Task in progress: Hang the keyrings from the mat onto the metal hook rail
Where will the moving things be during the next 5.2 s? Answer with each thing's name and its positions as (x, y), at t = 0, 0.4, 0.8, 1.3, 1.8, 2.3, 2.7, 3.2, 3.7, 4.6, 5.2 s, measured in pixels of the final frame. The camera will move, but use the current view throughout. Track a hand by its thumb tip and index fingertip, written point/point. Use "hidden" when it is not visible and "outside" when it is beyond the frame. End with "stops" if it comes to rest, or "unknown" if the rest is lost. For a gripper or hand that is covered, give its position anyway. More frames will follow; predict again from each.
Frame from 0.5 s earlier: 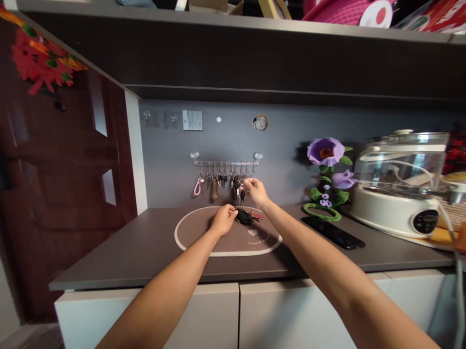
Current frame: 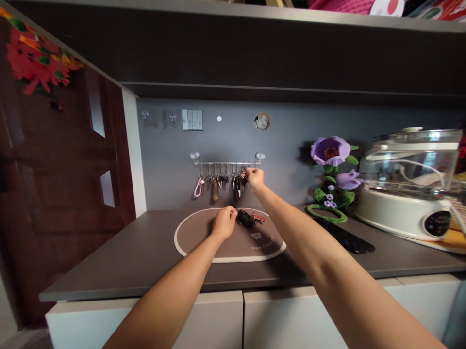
black car fob keyring: (246, 219) (246, 219) (246, 219) (246, 219) (246, 219) (244, 219) (242, 218) (242, 211) (244, 203) (238, 206) (237, 215)
left hand: (235, 213)/(237, 215) (235, 213)/(237, 215) (234, 213)/(236, 215) (233, 212)/(236, 214) (232, 212)/(234, 213) (231, 213)/(233, 214) (230, 213)/(232, 214) (229, 210)/(232, 209) (231, 204)/(233, 202) (222, 195)/(225, 195) (230, 195)/(230, 197)

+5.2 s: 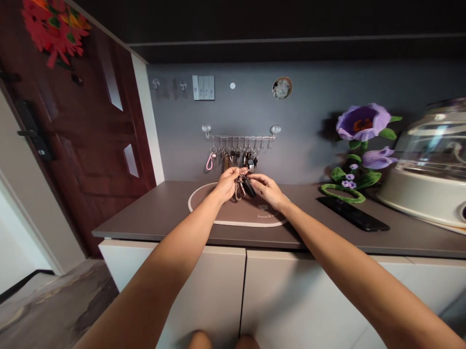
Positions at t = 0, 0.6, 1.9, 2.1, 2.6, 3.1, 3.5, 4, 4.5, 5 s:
black car fob keyring: (247, 187) (249, 191) (265, 160) (265, 161) (264, 163) stops
keyring with red tag: (267, 192) (267, 192) (267, 192) (267, 192) (267, 192) (267, 192) (264, 191) (262, 193) (259, 190) (251, 189)
left hand: (240, 168)/(240, 170) (248, 173)/(248, 174) (244, 180)/(247, 180) (244, 180)/(246, 180) (244, 181)/(246, 180) (245, 183)/(247, 181) (245, 186)/(247, 185) (245, 190)/(247, 189) (245, 189)/(247, 188) (245, 185)/(247, 185)
right hand: (252, 180)/(248, 176) (251, 178)/(249, 178) (269, 144)/(267, 148) (268, 145)/(266, 149) (267, 151)/(267, 151) (267, 171)/(266, 170) (265, 188)/(264, 188) (262, 190)/(262, 192) (258, 187)/(258, 191) (252, 184)/(252, 185)

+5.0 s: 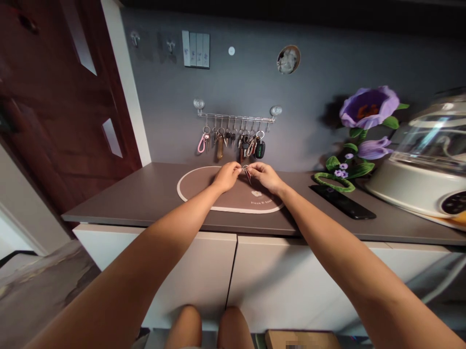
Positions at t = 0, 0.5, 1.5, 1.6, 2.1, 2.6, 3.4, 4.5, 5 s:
pink loop strap keyring: (202, 143) (202, 143) (202, 143) (202, 143) (202, 143) (202, 143) (202, 143) (221, 141) (226, 137)
keyring with red tag: (247, 174) (248, 171) (276, 138) (276, 137) (273, 140) (270, 139) (270, 139) (259, 133) (263, 133)
left hand: (240, 169)/(242, 169) (243, 166)/(245, 168) (241, 166)/(243, 170) (241, 166)/(243, 170) (239, 166)/(242, 170) (240, 166)/(235, 151) (221, 191)/(208, 154) (224, 130)/(221, 133) (218, 127)/(225, 133)
right hand: (248, 169)/(247, 170) (249, 166)/(249, 167) (274, 131)/(274, 133) (275, 131)/(274, 132) (271, 134)/(271, 137) (265, 147)/(269, 141) (243, 184)/(257, 156) (260, 131)/(256, 135) unknown

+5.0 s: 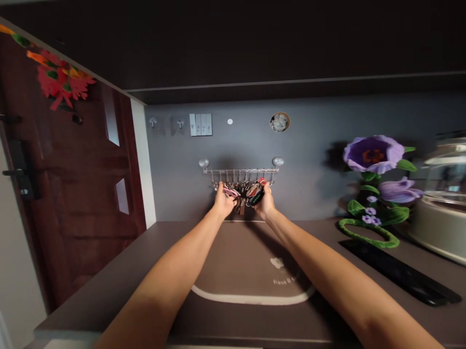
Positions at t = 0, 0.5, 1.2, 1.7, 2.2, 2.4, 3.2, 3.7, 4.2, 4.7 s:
pink loop strap keyring: (230, 192) (229, 183) (231, 173) (212, 229) (206, 237) (202, 239) stops
small keyring with dark keys: (240, 194) (240, 194) (240, 194) (240, 194) (241, 186) (240, 184) hidden hidden hidden hidden
keyring with brown leather strap: (242, 202) (245, 196) (246, 183) (236, 231) (236, 231) (236, 231) (236, 231) (236, 231) (236, 231) hidden
black car fob keyring: (258, 193) (256, 187) (263, 214) (270, 239) stops
keyring with red tag: (267, 184) (270, 183) (265, 208) (261, 229) (258, 234) stops
left hand: (221, 182)/(229, 188) (218, 178)/(231, 176) (221, 164)/(230, 166) (221, 216)/(217, 219) (212, 230)/(211, 219) (212, 231)/(211, 222) (212, 222)/(210, 220) (188, 202)/(185, 229) (191, 204)/(187, 230) (201, 219)/(201, 219)

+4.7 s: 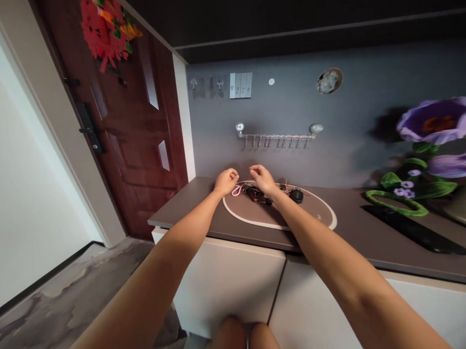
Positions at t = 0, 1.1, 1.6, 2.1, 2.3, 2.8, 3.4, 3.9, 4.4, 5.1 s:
pink loop strap keyring: (237, 191) (238, 185) (238, 176) (241, 173) (241, 173) (236, 175) (242, 191) (240, 186) (239, 158) (239, 159)
left hand: (238, 176)/(238, 176) (238, 181)/(235, 185) (235, 172)/(234, 175) (238, 169)/(238, 172) (237, 167)/(237, 171) (229, 163)/(233, 180) (247, 175)/(246, 177) (244, 171)/(243, 174) (230, 168)/(233, 170) (233, 172)/(235, 174)
right hand: (252, 171)/(250, 170) (249, 185)/(246, 185) (248, 182)/(246, 180) (246, 175)/(245, 174) (247, 174)/(246, 175) (248, 171)/(246, 173) (248, 169)/(248, 171) (247, 172)/(248, 175) (250, 147)/(248, 150) (248, 148)/(247, 150)

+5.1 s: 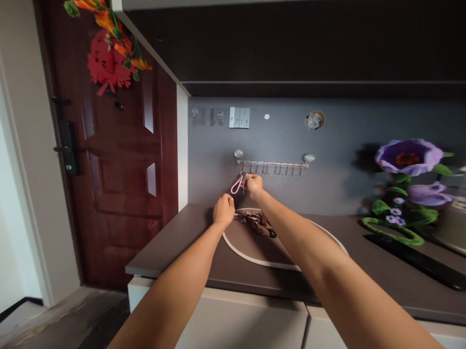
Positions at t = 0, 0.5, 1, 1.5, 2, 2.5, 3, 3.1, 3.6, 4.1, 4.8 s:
small keyring with silver key: (238, 216) (238, 216) (238, 216) (238, 216) (243, 216) (243, 214) (242, 209) (242, 208) (244, 208) (250, 201) (251, 178)
left hand: (231, 198)/(232, 201) (230, 203)/(233, 204) (233, 204)/(235, 206) (243, 219)/(243, 220) (242, 220)/(242, 222) (242, 213)/(242, 216) (243, 205)/(241, 208) (243, 204)/(241, 207) (245, 205)/(244, 205) (239, 203)/(240, 208) (241, 207)/(243, 212)
right hand: (246, 174)/(245, 176) (248, 181)/(246, 180) (253, 194)/(251, 191) (253, 214)/(248, 213) (250, 216)/(246, 216) (249, 216)/(245, 215) (247, 209)/(243, 209) (247, 208)/(243, 208) (249, 206)/(246, 207) (254, 195)/(252, 197) (255, 172)/(253, 171)

